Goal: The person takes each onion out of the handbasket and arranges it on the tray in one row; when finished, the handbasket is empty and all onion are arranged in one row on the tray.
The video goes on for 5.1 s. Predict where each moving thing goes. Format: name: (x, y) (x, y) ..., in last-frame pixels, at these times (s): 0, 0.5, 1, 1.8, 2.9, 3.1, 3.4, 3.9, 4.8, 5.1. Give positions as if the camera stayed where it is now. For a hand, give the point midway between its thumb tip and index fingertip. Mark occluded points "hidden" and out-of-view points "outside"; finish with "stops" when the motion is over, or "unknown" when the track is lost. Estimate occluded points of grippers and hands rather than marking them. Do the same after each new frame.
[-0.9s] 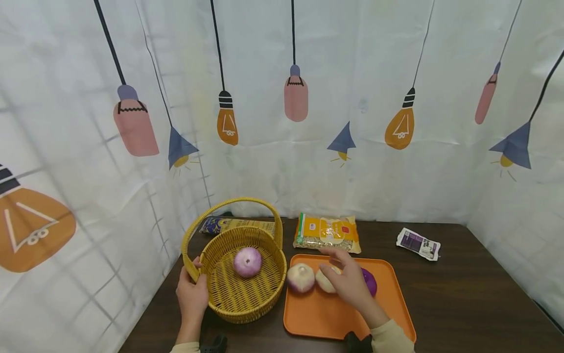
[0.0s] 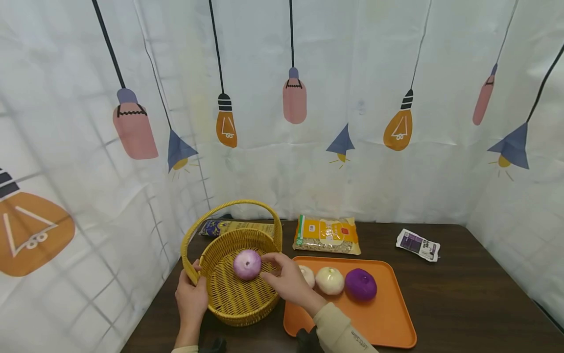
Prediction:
purple onion with pale base: (248, 264) (247, 264) (246, 262) (245, 263) (242, 272) (242, 272) (241, 272) (246, 264) (264, 263) (271, 263)
right hand: (251, 269) (241, 266) (231, 263) (230, 262) (231, 272) (230, 272) (229, 273) (232, 267) (251, 255) (257, 255)

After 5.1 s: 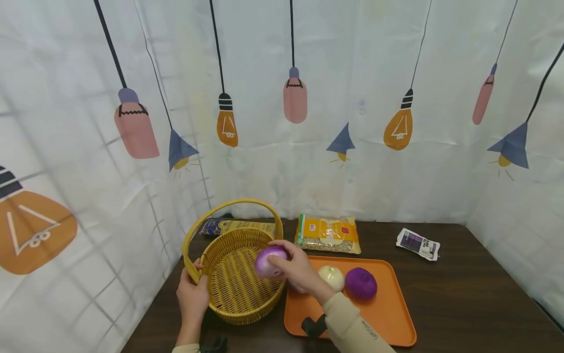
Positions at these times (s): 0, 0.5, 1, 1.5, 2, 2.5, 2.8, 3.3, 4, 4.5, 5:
purple onion with pale base: (271, 262) (287, 261) (306, 263) (328, 263) (354, 263) (376, 268) (389, 270) (399, 276) (397, 281) (394, 282) (393, 284)
right hand: (258, 254) (274, 257) (294, 261) (315, 264) (343, 264) (367, 265) (382, 263) (391, 272) (390, 281) (384, 284) (385, 286)

